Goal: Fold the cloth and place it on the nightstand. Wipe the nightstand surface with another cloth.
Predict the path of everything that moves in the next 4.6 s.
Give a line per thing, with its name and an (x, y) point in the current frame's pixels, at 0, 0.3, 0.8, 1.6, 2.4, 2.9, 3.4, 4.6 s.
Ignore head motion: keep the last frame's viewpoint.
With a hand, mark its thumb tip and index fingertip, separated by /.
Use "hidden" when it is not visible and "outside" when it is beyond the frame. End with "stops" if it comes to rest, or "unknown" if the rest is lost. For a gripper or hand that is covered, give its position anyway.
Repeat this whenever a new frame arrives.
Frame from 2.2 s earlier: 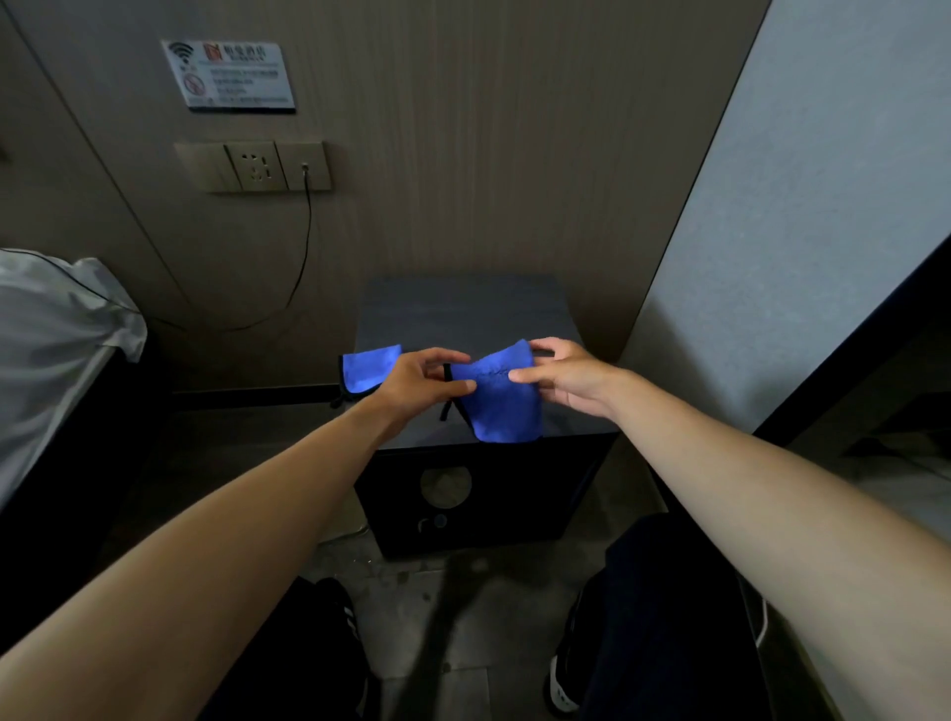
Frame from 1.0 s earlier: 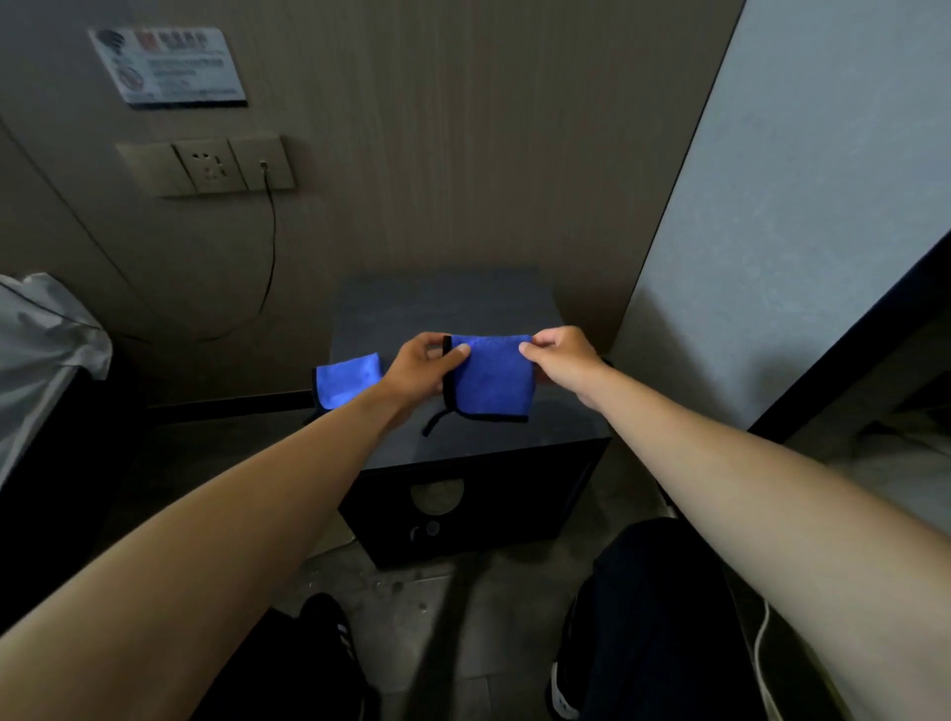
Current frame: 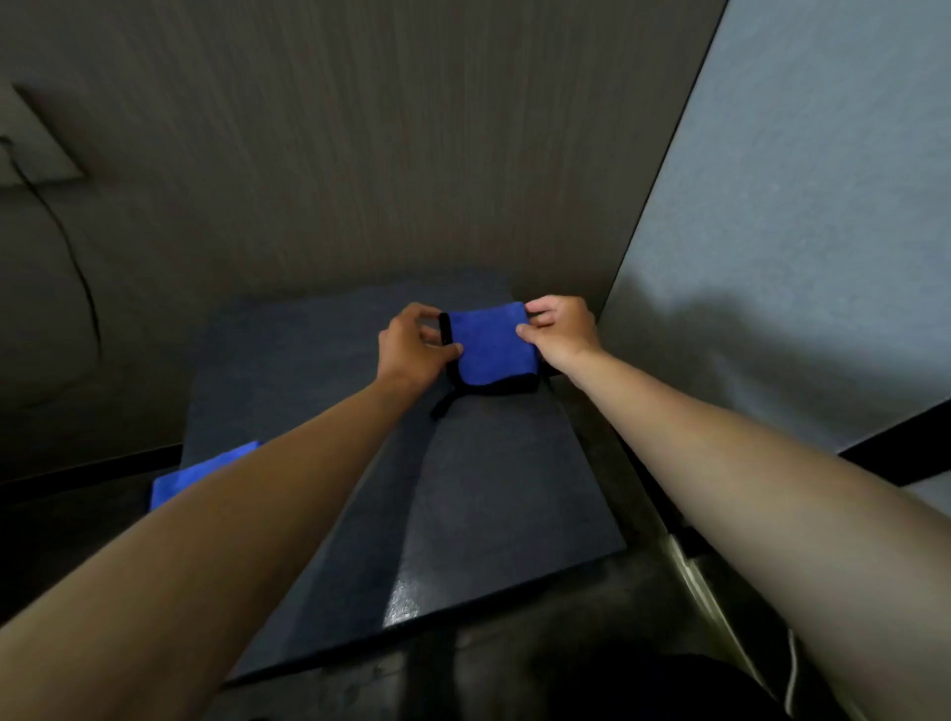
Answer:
blue and gray cloth with black trim: (196, 476) (196, 476) (196, 476) (196, 476) (215, 491) (249, 504) (290, 576) (215, 480)
left hand: (461, 348)/(439, 320) (467, 344)/(445, 320) (462, 346)/(441, 323) (336, 338)/(317, 323) (264, 561)/(243, 515) (242, 538)/(250, 538) (302, 601)/(299, 588) (206, 537)/(201, 472)
right hand: (519, 329)/(526, 312) (519, 326)/(524, 313) (516, 328)/(521, 315) (373, 340)/(368, 335) (271, 482)/(271, 480) (298, 504)/(302, 498) (310, 563)/(325, 538) (214, 512)/(210, 461)

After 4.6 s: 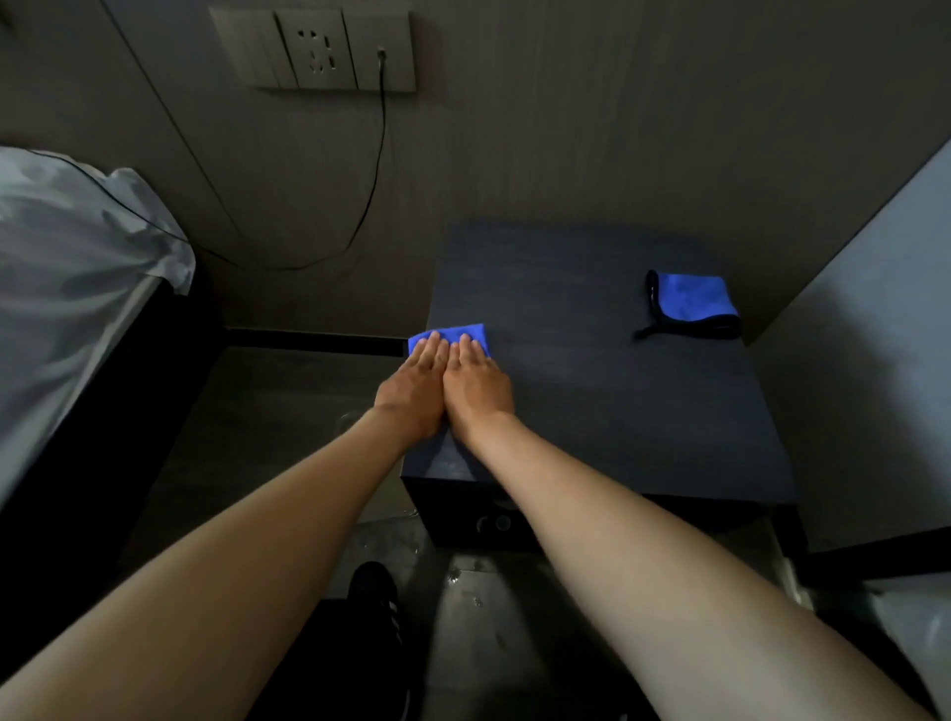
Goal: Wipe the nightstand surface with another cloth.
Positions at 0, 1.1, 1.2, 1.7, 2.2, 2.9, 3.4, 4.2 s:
blue and gray cloth with black trim: (447, 348) (473, 236) (480, 253) (494, 379) (464, 456) (478, 455) (651, 473) (763, 418)
left hand: (443, 384)/(448, 336) (470, 271)/(472, 231) (476, 293)/(481, 252) (488, 420)/(496, 371) (461, 488)/(467, 427) (474, 460)/(477, 428) (631, 487)/(642, 448) (753, 432)/(762, 391)
right hand: (457, 366)/(457, 329) (483, 253)/(486, 231) (491, 271)/(494, 247) (504, 407)/(508, 366) (471, 480)/(477, 432) (489, 467)/(491, 447) (661, 483)/(656, 470) (754, 437)/(751, 428)

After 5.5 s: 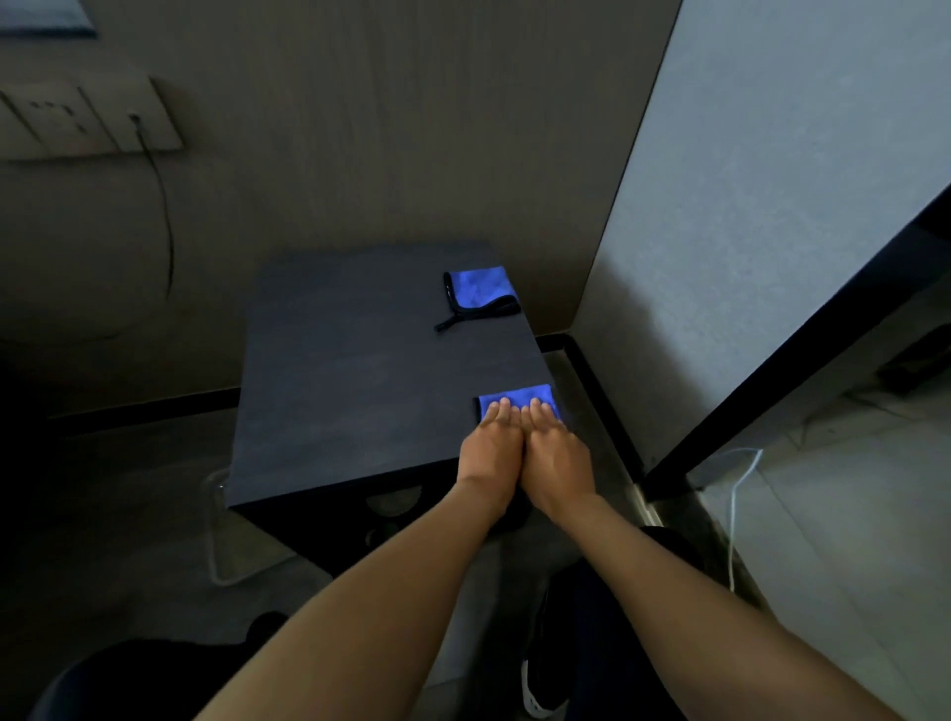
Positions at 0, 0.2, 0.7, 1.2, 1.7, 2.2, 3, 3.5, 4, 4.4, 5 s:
blue and gray cloth with black trim: (516, 406) (471, 407) (386, 375) (371, 297) (363, 246) (337, 289) (323, 425) (275, 424) (300, 321) (352, 258) (435, 238)
left hand: (517, 432)/(520, 388) (475, 435)/(476, 390) (394, 398)/(387, 358) (371, 312)/(369, 280) (362, 260)/(359, 238) (335, 308)/(333, 279) (328, 454)/(320, 405) (277, 452)/(269, 406) (301, 340)/(296, 305) (354, 274)/(348, 245) (440, 254)/(434, 226)
right hand: (525, 435)/(524, 403) (482, 426)/(482, 397) (397, 394)/(398, 361) (378, 313)/(382, 285) (369, 265)/(375, 241) (348, 309)/(354, 284) (334, 465)/(342, 414) (287, 459)/(291, 411) (314, 341)/(318, 315) (363, 269)/(366, 252) (446, 251)/(449, 229)

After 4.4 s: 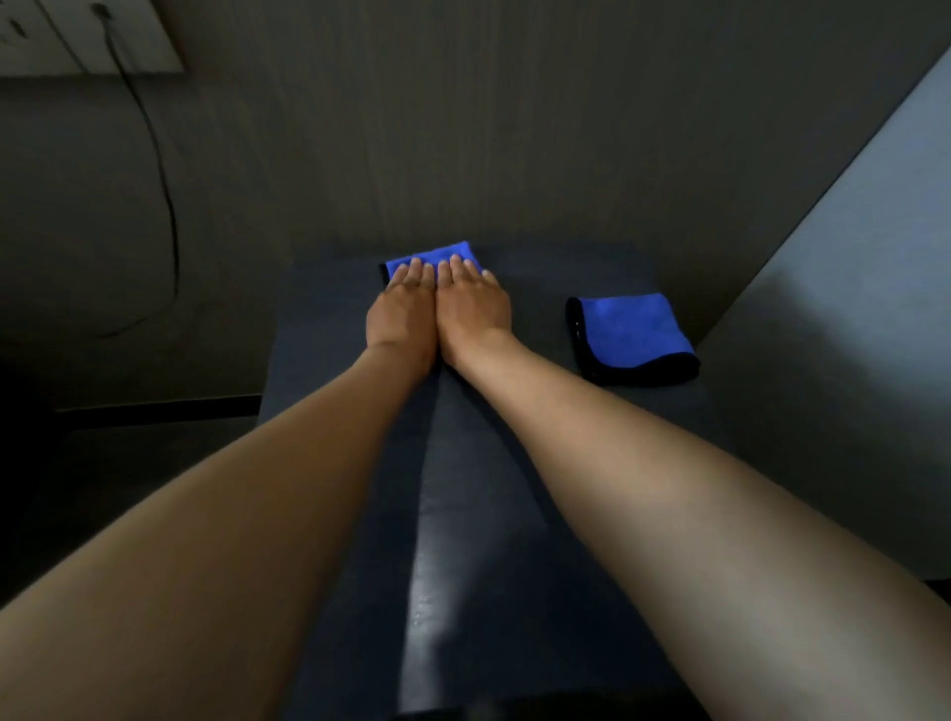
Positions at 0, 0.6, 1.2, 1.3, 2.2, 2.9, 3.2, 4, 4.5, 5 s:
blue and gray cloth with black trim: (632, 336) (632, 336) (632, 336) (632, 336) (688, 404) (731, 460) (731, 460) (689, 347) (696, 258) (690, 227)
blue and gray cloth with black trim: (429, 265) (553, 239) (613, 247) (617, 253) (538, 346) (553, 551) (572, 592) (676, 449) (659, 348) (643, 303)
left hand: (432, 291)/(426, 245) (560, 266)/(554, 220) (618, 292)/(619, 234) (623, 288)/(624, 238) (545, 394)/(551, 329) (569, 638)/(580, 540) (572, 623)/(578, 535) (651, 468)/(698, 403) (650, 374)/(679, 315) (641, 339)/(663, 282)
right hand: (444, 283)/(450, 255) (568, 260)/(573, 226) (619, 289)/(632, 240) (624, 290)/(635, 247) (551, 383)/(552, 334) (562, 604)/(566, 519) (637, 553)/(624, 531) (709, 341)/(713, 328) (719, 245)/(727, 233) (710, 214)/(724, 196)

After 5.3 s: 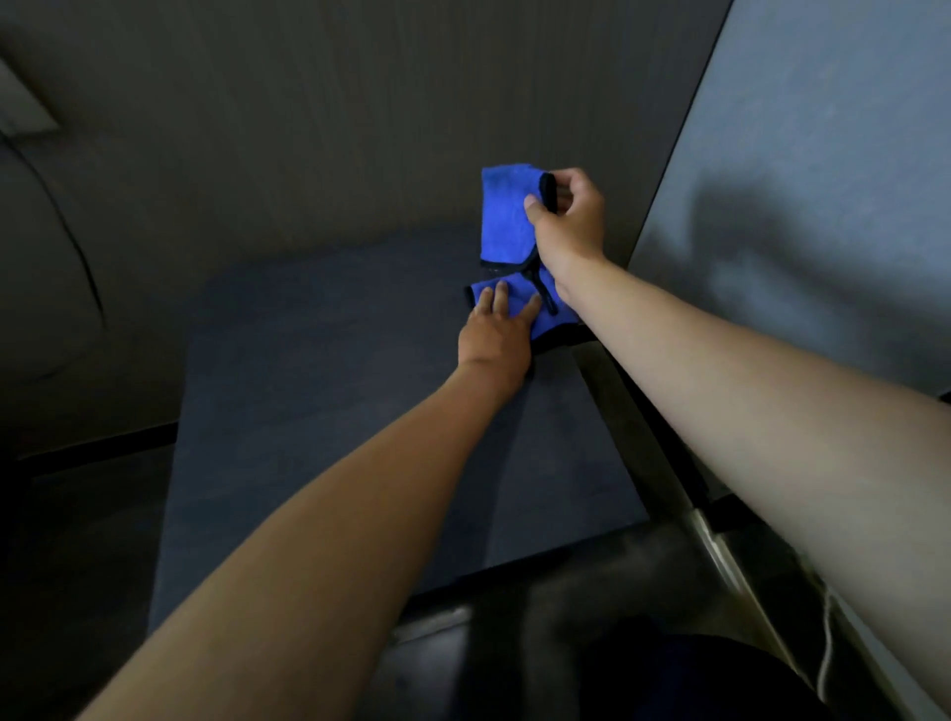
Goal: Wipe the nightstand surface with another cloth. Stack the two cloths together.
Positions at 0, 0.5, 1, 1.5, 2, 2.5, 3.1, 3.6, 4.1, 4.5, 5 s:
blue and gray cloth with black trim: (514, 217) (495, 273) (504, 298) (500, 303) (516, 305) stops
blue and gray cloth with black trim: (525, 308) (546, 407) (544, 429) (555, 433) (500, 415) (482, 429) (380, 463) (391, 472) (367, 441) (373, 434) (347, 542)
left hand: (515, 337)/(534, 283) (535, 440)/(560, 380) (581, 469)/(557, 401) (531, 406)/(533, 379) (498, 311)/(489, 311) (447, 290)/(434, 302) (219, 466)/(211, 402) (140, 428)/(208, 420) (161, 490)/(167, 429) (173, 424)/(183, 397) (197, 426)/(181, 368)
right hand: (534, 196)/(542, 181) (512, 240)/(515, 235) (542, 280)/(538, 248) (513, 271)/(516, 237) (452, 229)/(453, 240) (469, 330)/(418, 302) (518, 399)/(533, 396) (481, 340)/(519, 269) (537, 364)/(523, 285) (538, 395)/(512, 361) (264, 588)/(304, 524)

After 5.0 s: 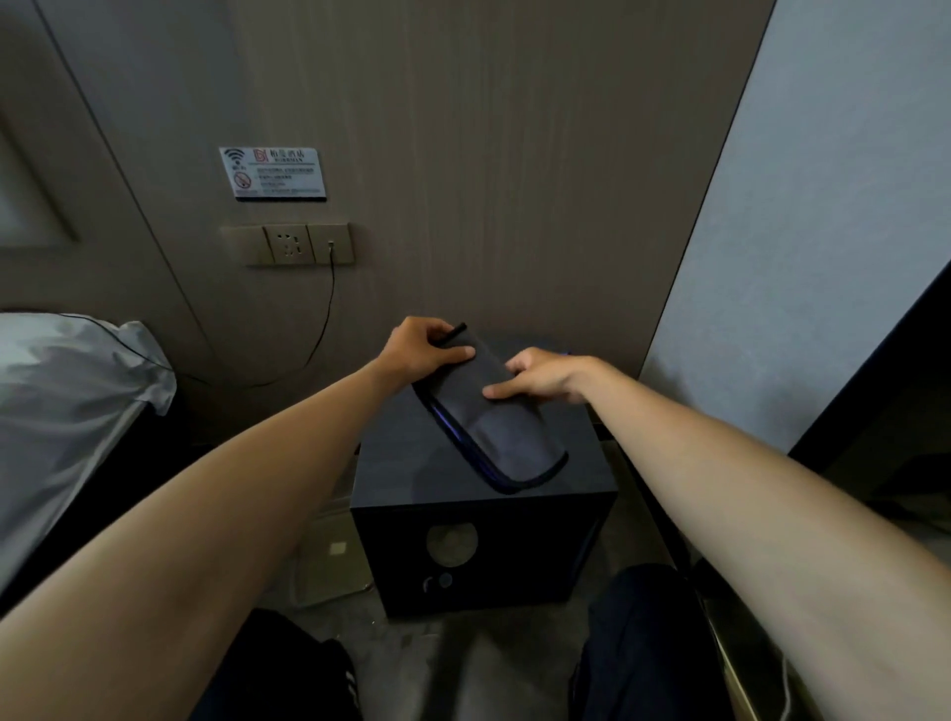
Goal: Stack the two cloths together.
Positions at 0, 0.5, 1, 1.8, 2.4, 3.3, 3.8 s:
blue and gray cloth with black trim: (492, 412) (504, 397) (497, 395) (505, 368) (533, 337) stops
left hand: (477, 351)/(462, 342) (482, 351)/(484, 365) (483, 381)/(475, 375) (497, 367)/(486, 360) (521, 338)/(511, 333) (551, 359)/(541, 345) (537, 366)/(535, 344)
right hand: (483, 396)/(485, 396) (492, 355)/(510, 356) (519, 378)/(519, 358) (526, 354)/(525, 353) (548, 331)/(552, 324) (551, 340)/(546, 336) (549, 359)/(546, 341)

